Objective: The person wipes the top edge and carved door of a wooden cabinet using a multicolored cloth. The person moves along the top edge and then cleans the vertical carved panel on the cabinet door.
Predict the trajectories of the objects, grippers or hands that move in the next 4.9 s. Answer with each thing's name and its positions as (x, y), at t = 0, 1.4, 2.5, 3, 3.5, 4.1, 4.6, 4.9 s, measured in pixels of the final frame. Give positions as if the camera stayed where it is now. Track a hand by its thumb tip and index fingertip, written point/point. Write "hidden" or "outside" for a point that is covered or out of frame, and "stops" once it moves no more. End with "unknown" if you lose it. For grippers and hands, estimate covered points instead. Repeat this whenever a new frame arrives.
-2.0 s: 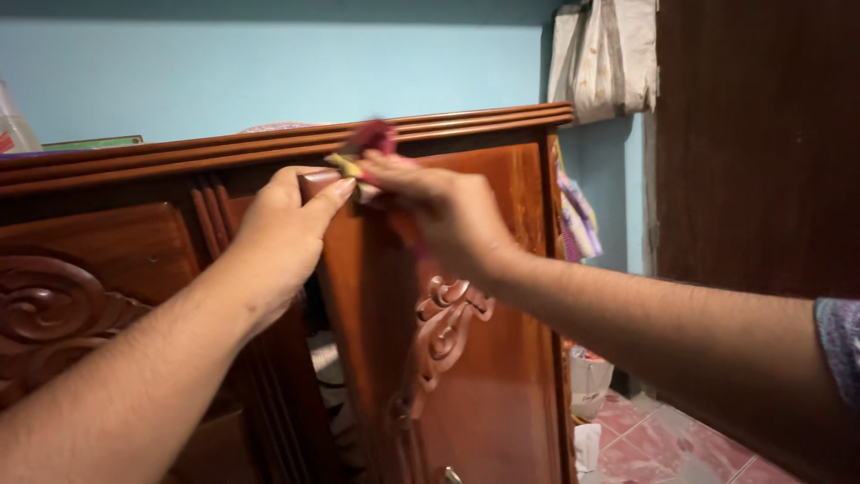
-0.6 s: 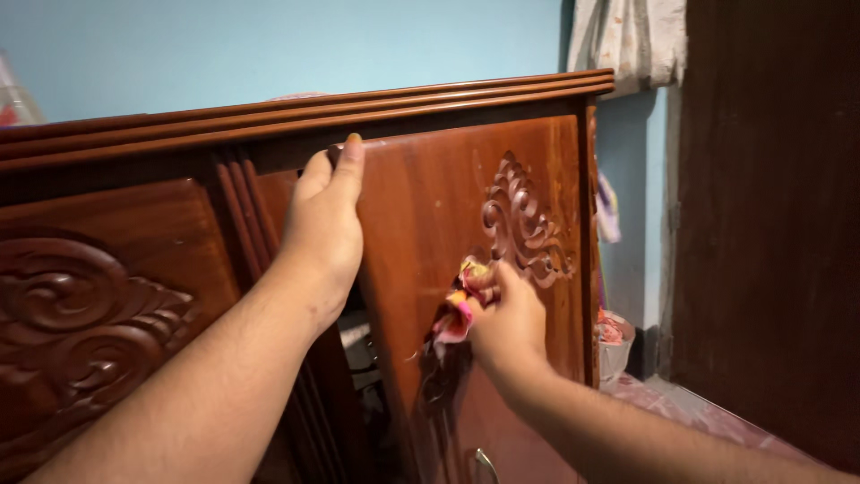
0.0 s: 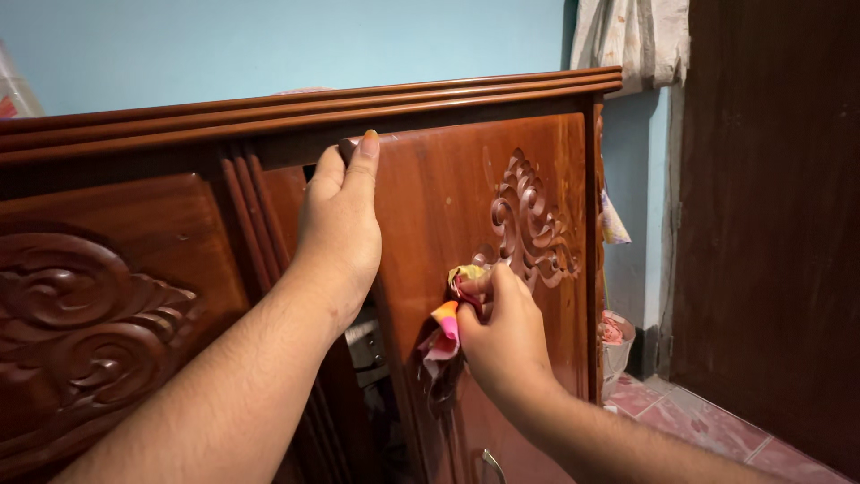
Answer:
multicolored cloth: (451, 315) (405, 283) (365, 211) (412, 312) (441, 347) (419, 305) (430, 207) (446, 309)
carved wooden cabinet door: (486, 307) (454, 312) (457, 315) (444, 292) (417, 289) (411, 270) (409, 276) (394, 275)
left hand: (366, 134)/(389, 156) (371, 127)/(370, 157) (338, 137)/(338, 156) (342, 145)/(320, 156) (335, 137)/(344, 157) (349, 134)/(351, 149) (343, 129)/(347, 138) (314, 138)/(321, 151)
right hand: (465, 297)/(474, 284) (414, 262)/(415, 243) (370, 192)/(374, 174) (429, 286)/(437, 285) (442, 328)/(452, 302) (415, 300)/(427, 271) (426, 209)/(432, 170) (442, 315)/(450, 300)

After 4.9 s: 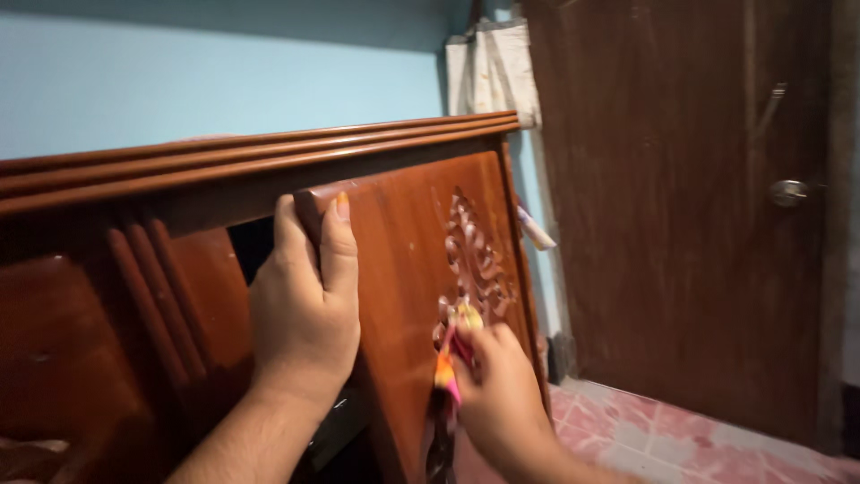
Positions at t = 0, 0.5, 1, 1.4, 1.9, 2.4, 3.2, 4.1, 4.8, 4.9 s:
multicolored cloth: (454, 352) (455, 392) (455, 373) (465, 312) (449, 467) (442, 360) (436, 387) (449, 402) (449, 376) (443, 371)
carved wooden cabinet door: (437, 329) (486, 325) (483, 338) (471, 344) (465, 345) (464, 342) (458, 343) (460, 346) stops
left hand: (338, 205)/(331, 216) (361, 216)/(344, 185) (432, 313)/(441, 213) (423, 326)/(428, 215) (430, 322)/(428, 214) (406, 280)/(422, 238) (404, 277)/(418, 253) (409, 281)/(421, 249) (403, 281)/(415, 254) (405, 283)/(413, 254)
right hand: (453, 359)/(455, 342) (459, 371)/(467, 357) (457, 351)/(457, 338) (460, 297)/(463, 292) (451, 421)/(454, 414) (444, 340)/(448, 335) (433, 346)/(434, 351) (447, 360)/(449, 363) (445, 333)/(443, 349) (438, 325)/(436, 340)

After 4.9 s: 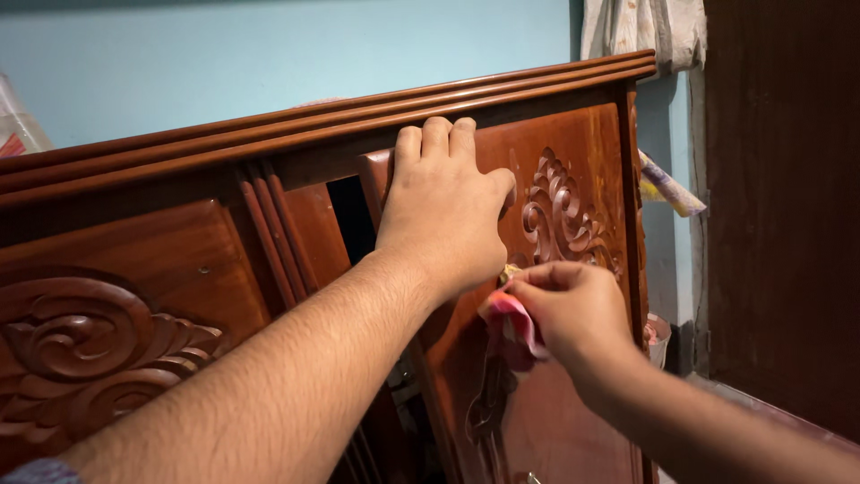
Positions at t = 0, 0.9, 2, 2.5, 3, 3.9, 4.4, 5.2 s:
multicolored cloth: (512, 323) (523, 318) (538, 304) (540, 300) (566, 295) (549, 289) (543, 288) (532, 302)
left hand: (476, 232)/(488, 205) (487, 241)/(487, 208) (503, 247)/(491, 203) (488, 234)/(485, 202) (485, 231)/(484, 202) (479, 232)/(482, 204) (473, 230)/(482, 198) (481, 230)/(488, 198)
right hand: (512, 278)/(508, 293) (499, 282)/(511, 289) (528, 261)/(524, 271) (535, 263)/(521, 277) (534, 274)/(526, 287) (552, 263)/(556, 264) (534, 274)/(536, 269) (540, 271)/(529, 279)

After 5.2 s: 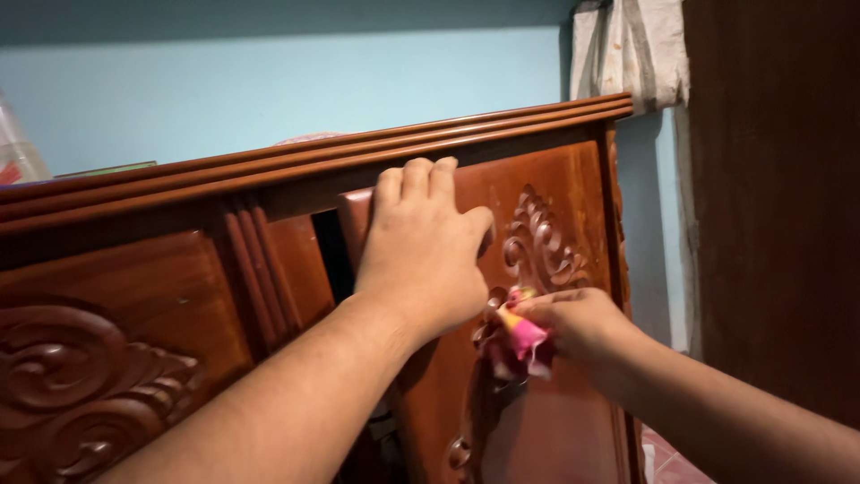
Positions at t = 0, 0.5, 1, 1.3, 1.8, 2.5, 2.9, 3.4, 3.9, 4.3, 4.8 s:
multicolored cloth: (519, 335) (534, 332) (526, 286) (527, 284) (531, 249) (531, 256) (526, 274) (533, 280) (535, 300) (545, 305) (544, 259)
carved wooden cabinet door: (497, 323) (524, 317) (530, 309) (526, 301) (519, 301) (519, 303) (517, 305) (517, 305) (515, 308) stops
left hand: (464, 266)/(472, 235) (468, 261)/(485, 238) (477, 258)/(497, 235) (480, 257)/(493, 228) (474, 257)/(489, 229) (470, 258)/(486, 234) (465, 261)/(485, 234) (461, 262)/(484, 236) (467, 260)/(482, 234) (467, 262)/(481, 234) (460, 264)/(476, 239)
right hand: (526, 304)/(516, 312) (535, 300)/(537, 299) (526, 254)/(524, 266) (529, 250)/(527, 264) (535, 223)/(534, 230) (532, 233)/(536, 230) (524, 247)/(528, 249) (523, 253)/(524, 246) (522, 266)/(522, 267) (521, 267)/(524, 266) (534, 235)/(534, 240)

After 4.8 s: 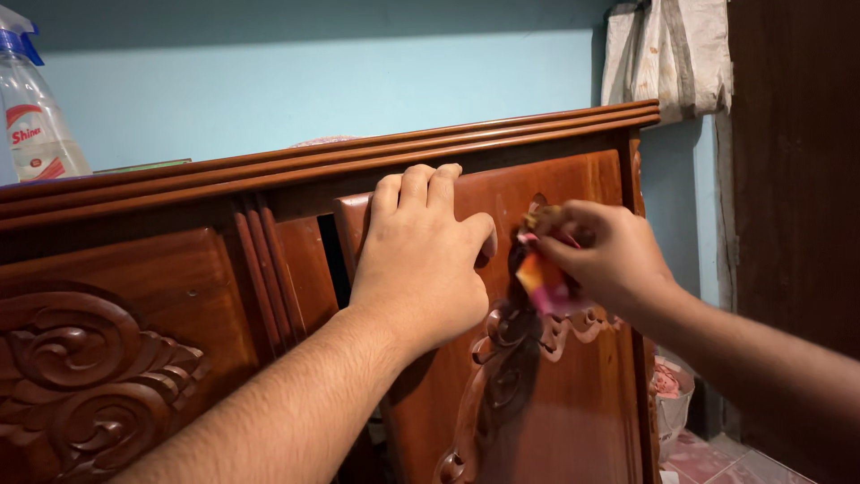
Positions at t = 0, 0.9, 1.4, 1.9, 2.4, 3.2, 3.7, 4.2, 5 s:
multicolored cloth: (544, 269) (549, 285) (563, 320) (536, 282) (546, 290) (549, 323) (538, 266) (535, 317) (542, 311)
left hand: (452, 270)/(471, 246) (453, 269)/(470, 249) (457, 270)/(470, 246) (463, 268)/(477, 241) (457, 263)/(482, 228) (455, 265)/(478, 220) (451, 263)/(469, 231) (454, 268)/(469, 234) (462, 272)/(471, 243)
right hand: (535, 244)/(536, 249) (542, 250)/(546, 250) (556, 286)/(555, 293) (540, 249)/(541, 253) (540, 256)/(543, 259) (548, 288)/(547, 290) (526, 250)/(520, 236) (534, 278)/(537, 280) (530, 268)/(536, 290)

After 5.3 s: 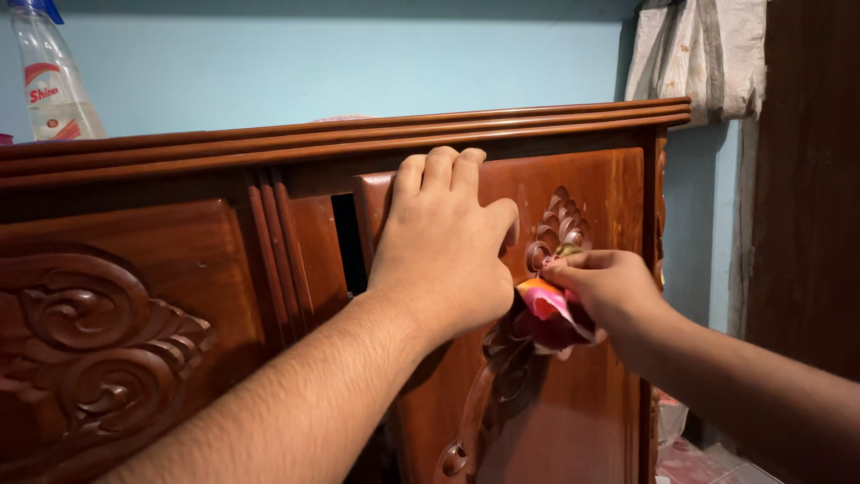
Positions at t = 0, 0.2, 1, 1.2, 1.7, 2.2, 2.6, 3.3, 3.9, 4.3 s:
multicolored cloth: (554, 307) (545, 336) (533, 339) (540, 355) (541, 346) (527, 345) (525, 346) (518, 357) (518, 359) (531, 369)
right hand: (549, 260)/(549, 283) (538, 286)/(544, 304) (537, 296)/(542, 302) (539, 318)/(550, 316) (540, 308)/(545, 311) (534, 304)/(528, 317) (531, 307)/(532, 321) (512, 309)/(520, 325) (512, 325)/(532, 313) (526, 318)/(529, 315)

